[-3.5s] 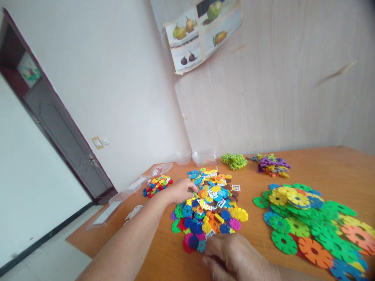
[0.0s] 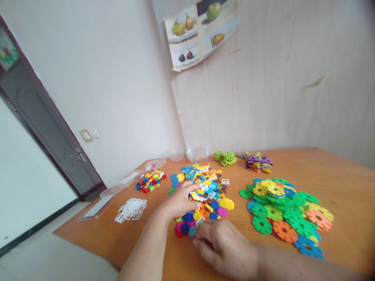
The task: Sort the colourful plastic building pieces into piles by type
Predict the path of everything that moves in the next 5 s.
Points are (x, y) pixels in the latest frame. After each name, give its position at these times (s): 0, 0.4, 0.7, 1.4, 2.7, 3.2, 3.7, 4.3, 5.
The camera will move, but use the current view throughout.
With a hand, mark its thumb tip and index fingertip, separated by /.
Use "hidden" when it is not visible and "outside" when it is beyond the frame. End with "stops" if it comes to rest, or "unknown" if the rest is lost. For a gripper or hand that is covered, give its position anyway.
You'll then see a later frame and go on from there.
left hand: (200, 205)/(201, 188) (197, 192)/(200, 188) (192, 186)/(192, 180) (199, 201)/(199, 202) (144, 176)/(143, 179) (147, 174)/(145, 176) (149, 172)/(148, 174) (191, 201)/(193, 200) (193, 204)/(192, 202)
right hand: (201, 245)/(202, 251) (200, 241)/(203, 247) stops

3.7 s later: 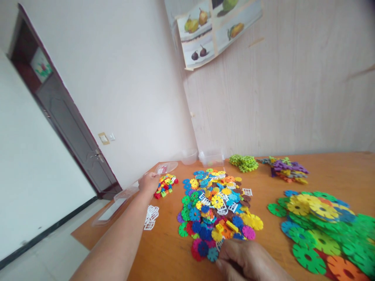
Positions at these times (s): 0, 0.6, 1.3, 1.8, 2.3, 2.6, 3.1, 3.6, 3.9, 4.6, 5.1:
small yellow brick: hidden hidden hidden (157, 180) (166, 180) (167, 181) (166, 177) hidden hidden hidden hidden
left hand: (161, 175)/(160, 178) (209, 214)/(211, 213) (211, 218)/(211, 216) (158, 182)/(158, 182) (166, 182)/(164, 183) (167, 183)/(165, 183) (168, 178)/(168, 180) (216, 211)/(221, 208) (225, 224)/(234, 225) (175, 183)/(176, 183) (160, 180)/(161, 181)
right hand: (219, 266)/(222, 278) (233, 224)/(238, 246) (228, 228)/(231, 249) (226, 229)/(228, 251) (224, 229)/(229, 253) (225, 227)/(229, 253) (229, 226)/(233, 250) (240, 207)/(249, 237) (238, 208)/(245, 236) (235, 212)/(243, 239) (232, 215)/(240, 239)

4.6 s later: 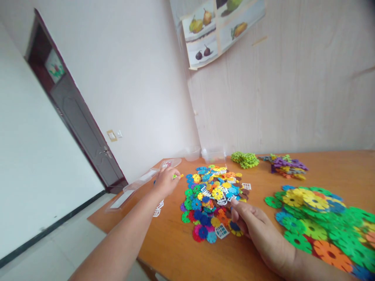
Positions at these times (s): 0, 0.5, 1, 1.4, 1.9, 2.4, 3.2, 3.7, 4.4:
left hand: (179, 176)/(180, 177) (165, 174)/(166, 175) (166, 176)/(170, 174) (174, 175)/(176, 174) (207, 208)/(213, 207) (217, 213)/(224, 212) (186, 179)/(187, 178) (166, 173)/(164, 176) (165, 171)/(165, 171)

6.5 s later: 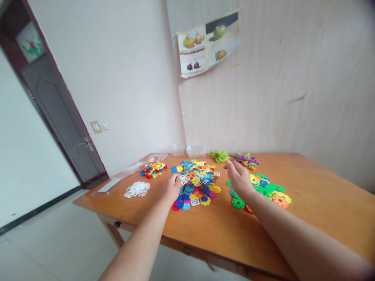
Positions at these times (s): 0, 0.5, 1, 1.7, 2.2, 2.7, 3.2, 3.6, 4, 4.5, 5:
left hand: (180, 177)/(182, 178) (178, 175)/(179, 175) (175, 173)/(177, 173) (171, 173)/(172, 180) (173, 174)/(174, 180) (173, 174)/(174, 181) (173, 174)/(174, 180) (173, 175)/(174, 180) (176, 175)/(176, 179) (190, 184)/(187, 177) (193, 189)/(189, 177)

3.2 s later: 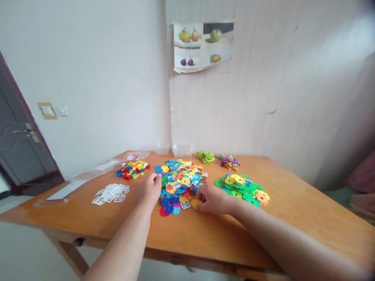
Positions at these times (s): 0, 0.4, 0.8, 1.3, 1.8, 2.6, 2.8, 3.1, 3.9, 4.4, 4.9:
left hand: (160, 175)/(160, 181) (160, 175)/(160, 182) (163, 176)/(163, 181) (180, 185)/(176, 178) (183, 191)/(178, 178) (176, 185)/(174, 181) (173, 184)/(173, 182) (171, 182)/(172, 181) (165, 180)/(168, 176) stops
right hand: (199, 209)/(200, 202) (198, 209)/(201, 201) (200, 203)/(198, 195) (216, 171)/(215, 169) (236, 172)/(237, 175) (237, 179)/(239, 180) (238, 177)/(240, 179) (231, 173)/(232, 175) (190, 186)/(188, 179) (189, 185)/(188, 180) (200, 176)/(199, 176)

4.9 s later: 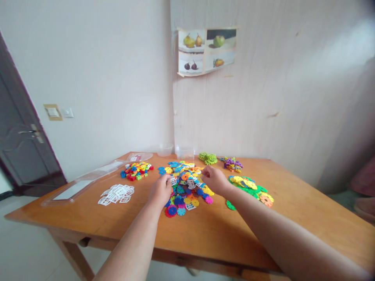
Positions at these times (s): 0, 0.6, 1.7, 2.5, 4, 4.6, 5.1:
small yellow building piece: (202, 172) (243, 172) hidden hidden hidden hidden hidden
left hand: (170, 181)/(172, 179) (171, 181)/(171, 179) (170, 181)/(171, 181) (163, 180)/(164, 178) (156, 176)/(154, 176) stops
right hand: (204, 178)/(203, 177) (243, 172)/(244, 176) (239, 176)/(239, 174) (204, 204)/(208, 209) (201, 203)/(207, 210) (207, 189)/(208, 194) (206, 192)/(204, 193)

